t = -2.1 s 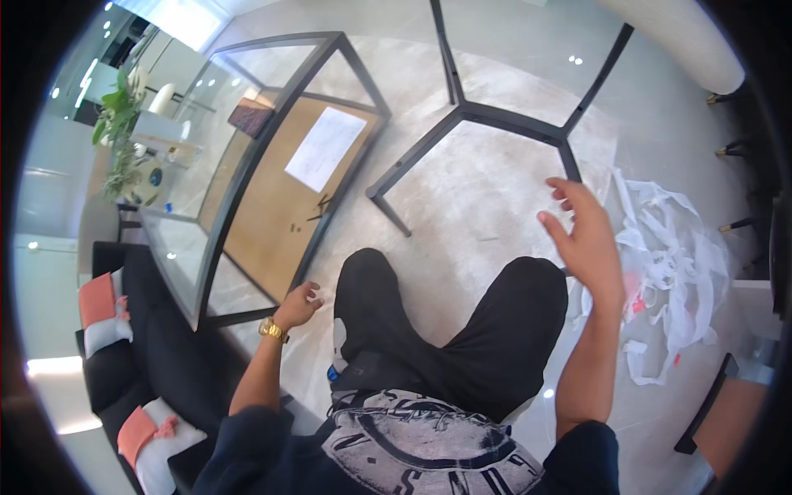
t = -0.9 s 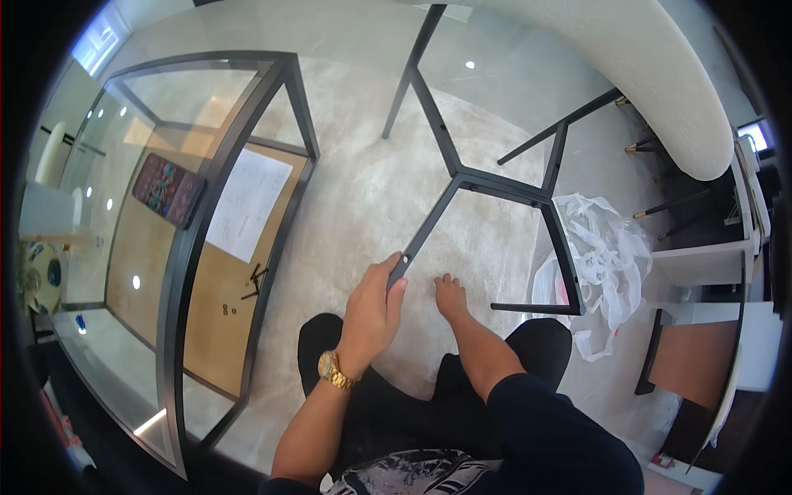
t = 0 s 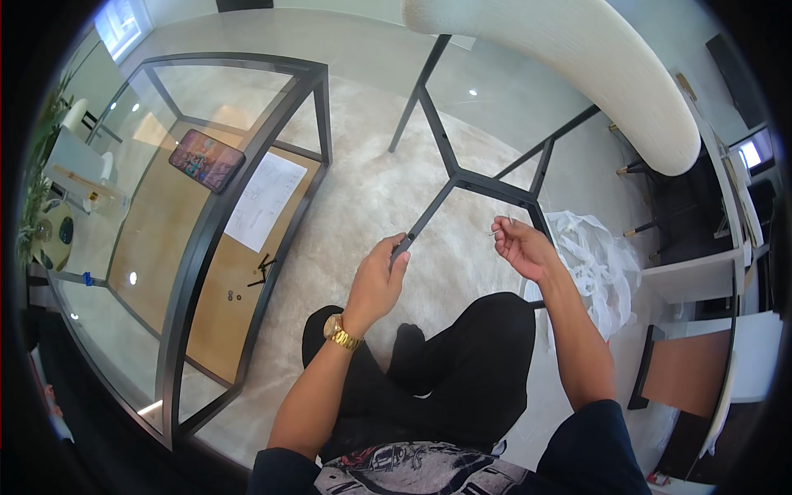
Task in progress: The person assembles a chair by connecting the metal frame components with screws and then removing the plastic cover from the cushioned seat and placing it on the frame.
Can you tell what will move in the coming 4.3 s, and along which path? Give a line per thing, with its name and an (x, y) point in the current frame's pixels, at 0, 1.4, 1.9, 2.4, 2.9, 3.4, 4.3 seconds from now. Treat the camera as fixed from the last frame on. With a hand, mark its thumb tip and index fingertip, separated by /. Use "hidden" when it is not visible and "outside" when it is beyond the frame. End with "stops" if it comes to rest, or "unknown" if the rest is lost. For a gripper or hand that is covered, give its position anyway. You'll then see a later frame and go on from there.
black metal chair frame with cream backrest: (495, 188) (472, 192) (468, 190) (470, 187) (480, 192) (482, 193) (471, 191)
small silver Allen key: (501, 226) hidden hidden (463, 191) (468, 192) (462, 193) (462, 198)
right hand: (506, 217)/(496, 219) (481, 199)/(479, 198) (478, 196)/(478, 196) (478, 195)/(481, 196) (465, 195)/(453, 208) (448, 193)/(435, 194) (490, 203)/(475, 195)

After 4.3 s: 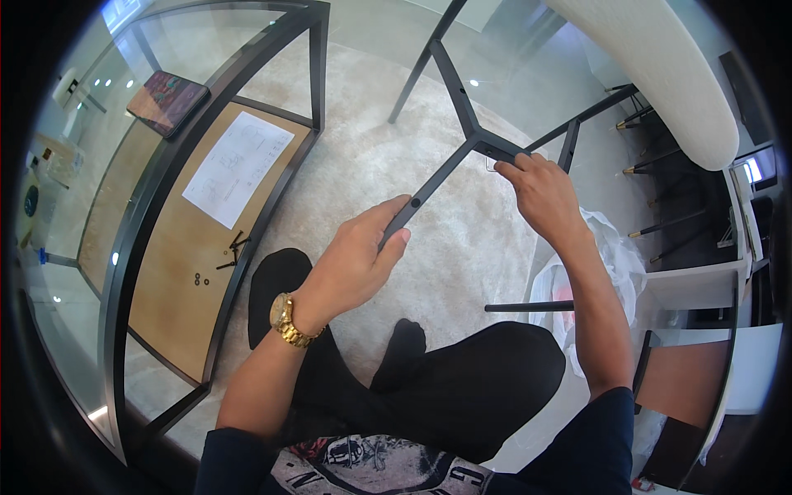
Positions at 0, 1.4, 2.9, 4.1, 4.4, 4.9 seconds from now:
small silver Allen key: (490, 167) (497, 161) (471, 158) (530, 192) stops
left hand: (406, 231)/(406, 199) (411, 238)/(406, 204) (396, 227)/(396, 197) (383, 228)/(377, 200) stops
right hand: (522, 178)/(503, 168) (521, 172)/(511, 155) (475, 175)/(472, 167) (526, 203)/(517, 195) (529, 200)/(522, 192) (517, 191)/(508, 185)

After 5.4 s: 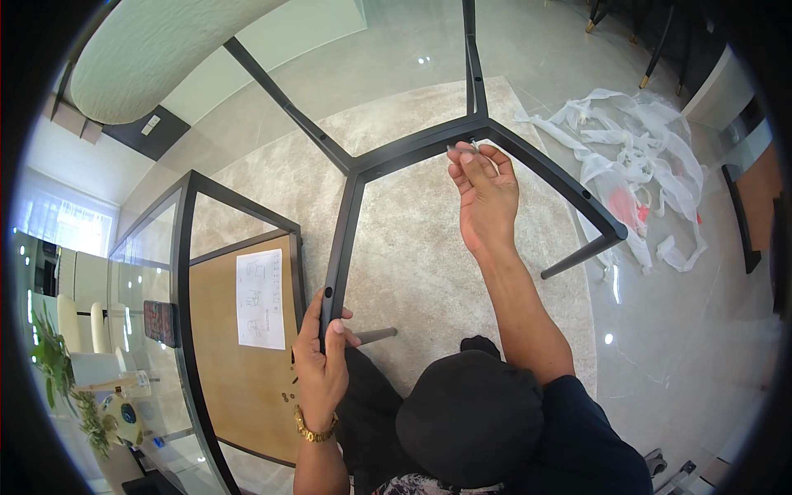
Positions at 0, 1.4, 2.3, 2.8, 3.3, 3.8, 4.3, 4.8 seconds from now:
small silver Allen key: (474, 146) (486, 159) (485, 161) (486, 162) (486, 157) (480, 150) (481, 179) (463, 181)
left hand: (337, 319)/(328, 289) (477, 157)/(493, 157) (475, 150)/(489, 154) (480, 147)/(487, 155) (479, 143)/(496, 151) (479, 153)/(498, 161) (486, 184)/(496, 182) (448, 183)/(450, 185)
right hand: (467, 152)/(483, 147) (491, 175)/(492, 175) (496, 171)/(486, 179) (489, 172)/(478, 187) (493, 163)/(476, 191) (491, 180)/(492, 177) (492, 185)/(477, 178) (475, 170)/(477, 163)

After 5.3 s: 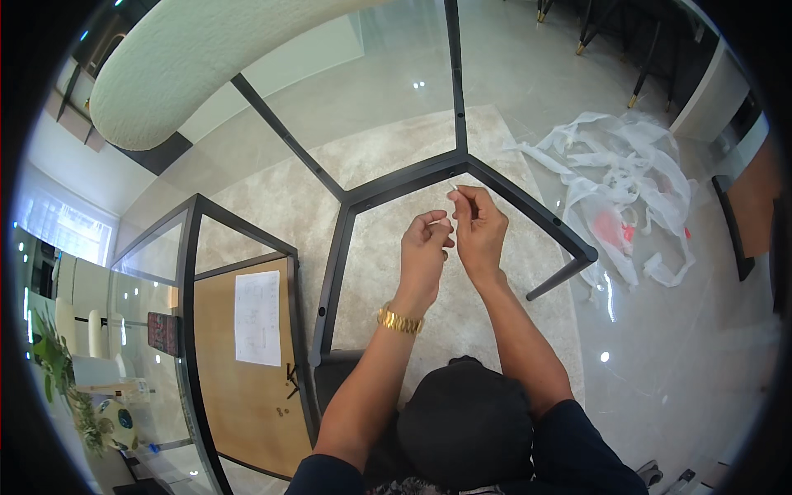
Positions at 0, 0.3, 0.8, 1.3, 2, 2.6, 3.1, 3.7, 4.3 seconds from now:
black metal chair frame with cream backrest: (406, 179) (406, 179) (406, 179) (412, 176) stops
left hand: (447, 219)/(447, 217) (439, 275)/(438, 264) (383, 252)/(384, 236) (410, 187)/(407, 158) (406, 185)/(406, 161) (414, 192)/(409, 169) (424, 188)/(417, 171) (428, 185)/(415, 169) (443, 164)/(406, 181)
right hand: (456, 195)/(456, 193) (456, 190)/(456, 183) (461, 187)/(461, 179) (459, 184)/(463, 184) (454, 186)/(448, 197) (456, 172)/(437, 165) (431, 190)/(444, 198) (438, 186)/(461, 152) (443, 167)/(461, 142)

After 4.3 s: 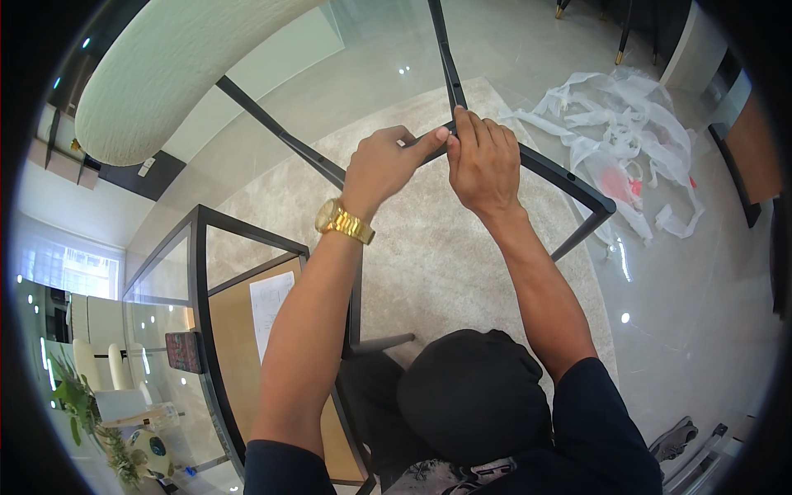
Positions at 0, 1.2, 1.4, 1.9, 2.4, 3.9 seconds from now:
black metal chair frame with cream backrest: (421, 151) (443, 130) (451, 132) (392, 163) (409, 148) (409, 148)
left hand: (447, 134)/(411, 158) (487, 137)/(424, 135) (491, 135)/(430, 128) (465, 159)/(405, 136) (376, 435)/(362, 424) (341, 404)/(337, 400)
right hand: (447, 138)/(462, 110) (492, 105)/(493, 96) (500, 98)/(500, 92) (498, 92)/(504, 101) (492, 88)/(502, 91) (354, 392)/(348, 387)

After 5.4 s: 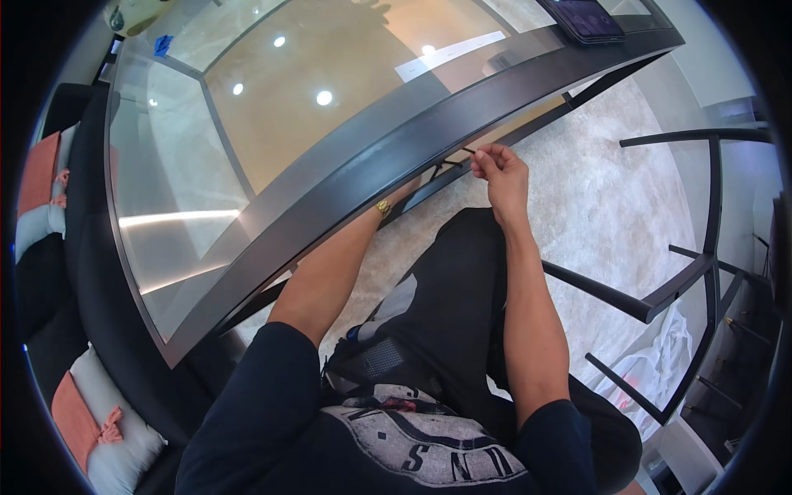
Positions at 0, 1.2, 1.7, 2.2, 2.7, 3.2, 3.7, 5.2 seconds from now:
black screw: (470, 151) (432, 211) (410, 211) (411, 198) (412, 187) (396, 193) (397, 193) (415, 180)
left hand: (415, 156)/(414, 154) (417, 186)/(423, 186) (401, 204)/(401, 198) (361, 190)/(352, 184) (386, 180)/(382, 174) (366, 180)/(362, 179) (374, 188)/(370, 185) (386, 167)/(387, 163)
right hand: (479, 151)/(476, 151) (440, 195)/(437, 190) (411, 208)/(412, 203) (417, 159)/(420, 154) (417, 189)/(422, 188) (402, 197)/(406, 196) (401, 198)/(404, 196) (418, 187)/(422, 185)

